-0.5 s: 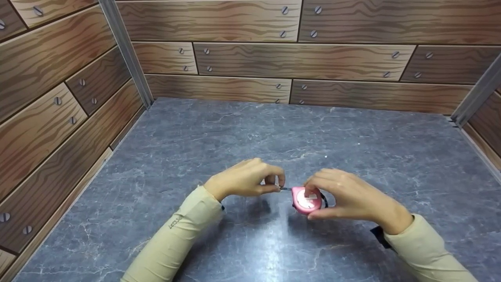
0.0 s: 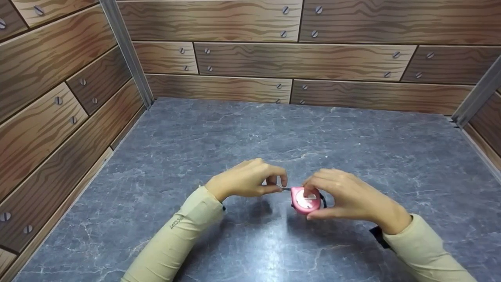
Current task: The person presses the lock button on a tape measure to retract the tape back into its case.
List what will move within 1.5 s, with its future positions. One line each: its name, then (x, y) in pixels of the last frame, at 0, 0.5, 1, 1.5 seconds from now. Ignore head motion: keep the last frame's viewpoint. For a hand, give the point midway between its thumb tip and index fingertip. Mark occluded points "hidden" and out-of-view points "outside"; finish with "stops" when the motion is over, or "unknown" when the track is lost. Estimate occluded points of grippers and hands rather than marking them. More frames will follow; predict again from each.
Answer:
pink tape measure: (306, 200) (306, 200) (308, 197) (309, 189)
right hand: (312, 209) (313, 209) (313, 205) (315, 196)

